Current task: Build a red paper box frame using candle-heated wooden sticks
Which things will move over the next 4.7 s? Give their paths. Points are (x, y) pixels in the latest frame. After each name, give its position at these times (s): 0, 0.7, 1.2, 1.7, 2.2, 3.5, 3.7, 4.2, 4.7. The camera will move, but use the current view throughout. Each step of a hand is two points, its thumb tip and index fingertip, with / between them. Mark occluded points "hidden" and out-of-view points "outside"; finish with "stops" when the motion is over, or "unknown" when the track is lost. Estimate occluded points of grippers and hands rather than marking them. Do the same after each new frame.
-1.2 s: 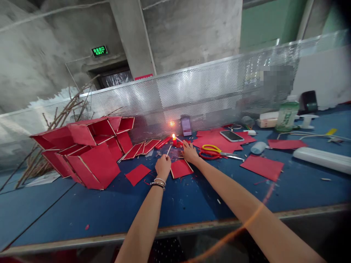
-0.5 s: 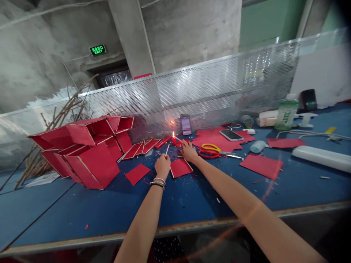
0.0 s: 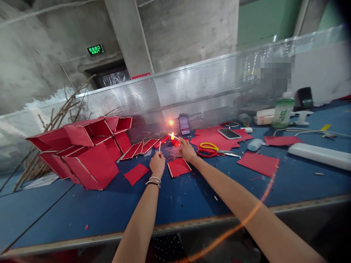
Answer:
translucent glue stick: (175, 137) (166, 144) (167, 144) (169, 144) (173, 142) (180, 138) (179, 139) (176, 138) (176, 139)
right hand: (181, 149)/(178, 140) (177, 153)/(171, 146) (178, 152)/(171, 146) (179, 150)/(175, 147) (182, 148)/(180, 147) (185, 147)/(184, 142) (183, 148)/(182, 142) stops

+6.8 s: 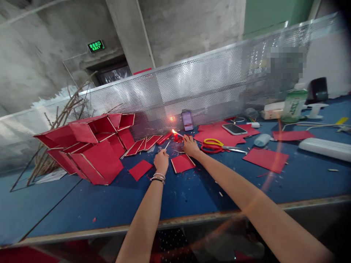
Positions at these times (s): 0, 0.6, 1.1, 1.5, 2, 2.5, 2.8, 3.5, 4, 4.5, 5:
translucent glue stick: (179, 134) (180, 134) (174, 139) (173, 143) (173, 144) (174, 143) (174, 143) (186, 133) (181, 134) stops
right hand: (185, 146)/(184, 138) (185, 145)/(183, 139) (182, 142)/(178, 139) (182, 144)/(179, 142) (182, 145)/(179, 143) (181, 144)/(182, 145) (181, 144)/(183, 144) (191, 139)/(190, 137) (184, 146)/(184, 137) stops

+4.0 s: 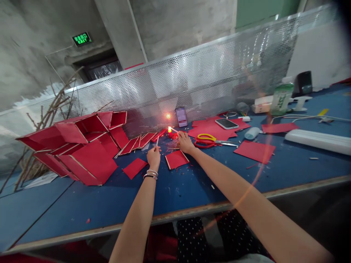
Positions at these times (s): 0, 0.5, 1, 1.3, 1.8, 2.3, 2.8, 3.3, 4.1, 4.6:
translucent glue stick: (174, 131) (174, 131) (174, 131) (174, 131) (174, 130) (174, 130) (174, 131) (174, 131) (168, 136) (167, 141)
right hand: (178, 142)/(177, 134) (176, 142)/(178, 134) (175, 143)/(177, 135) (175, 142)/(177, 134) (175, 142)/(178, 134) (176, 142)/(178, 134) (176, 142)/(178, 134) (175, 142)/(177, 134) (174, 138)/(174, 137) (173, 141)/(173, 141)

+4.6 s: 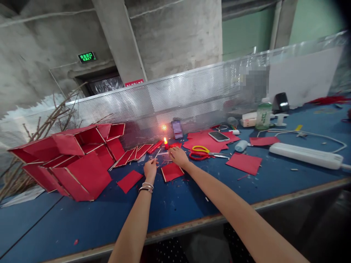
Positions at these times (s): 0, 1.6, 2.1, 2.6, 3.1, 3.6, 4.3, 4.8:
translucent glue stick: (163, 153) (162, 155) (162, 154) (182, 144) (180, 146) stops
thin wooden stick: (157, 153) (155, 154) (156, 153) (160, 155) (168, 159) (169, 162) stops
left hand: (155, 159)/(158, 160) (156, 158)/(157, 160) (155, 158)/(157, 159) (157, 160)/(158, 161) (160, 162)/(161, 160) (161, 164)/(162, 163) stops
right hand: (169, 153)/(169, 153) (167, 157)/(167, 156) (169, 156)/(167, 155) (184, 148)/(183, 147) (184, 152)/(182, 149) stops

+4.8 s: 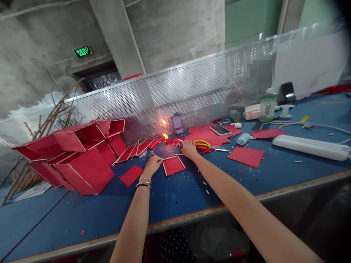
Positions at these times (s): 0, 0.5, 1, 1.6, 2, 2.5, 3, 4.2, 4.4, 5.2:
left hand: (163, 160)/(164, 159) (162, 161)/(165, 160) (162, 160)/(165, 158) (164, 160)/(164, 161) (168, 160)/(166, 160) (176, 162)/(172, 157) (176, 162)/(172, 158) (177, 163)/(171, 155) (165, 158)/(165, 156) (164, 162)/(164, 161)

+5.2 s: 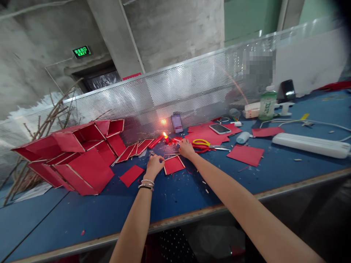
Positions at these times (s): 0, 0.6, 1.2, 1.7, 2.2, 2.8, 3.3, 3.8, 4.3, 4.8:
translucent glue stick: (177, 140) (177, 141) (178, 140) (179, 136) (181, 135) (171, 144) (182, 133) (167, 139) (173, 134) (166, 138)
thin wooden stick: (171, 157) (170, 157) (164, 152) (152, 130) hidden hidden hidden hidden hidden hidden
red paper panel with stick edges: (174, 165) (175, 165) (169, 157) (155, 138) (154, 151) (164, 159) (165, 159) (165, 158) (166, 158) (168, 158)
left hand: (163, 161)/(164, 161) (164, 162)/(163, 163) (157, 152)/(157, 151) (150, 150)/(149, 149) (161, 154)/(161, 151) (154, 150)/(157, 154) (158, 158)/(158, 156) (162, 153)/(160, 146) (177, 170)/(175, 168) (170, 160)/(170, 161)
right hand: (181, 148)/(179, 144) (181, 148)/(179, 144) (181, 147)/(180, 143) (182, 145)/(182, 139) (182, 144)/(182, 136) (174, 151)/(175, 149) (181, 142)/(181, 142) (169, 150)/(167, 149) (174, 147)/(171, 145) (170, 149)/(168, 148)

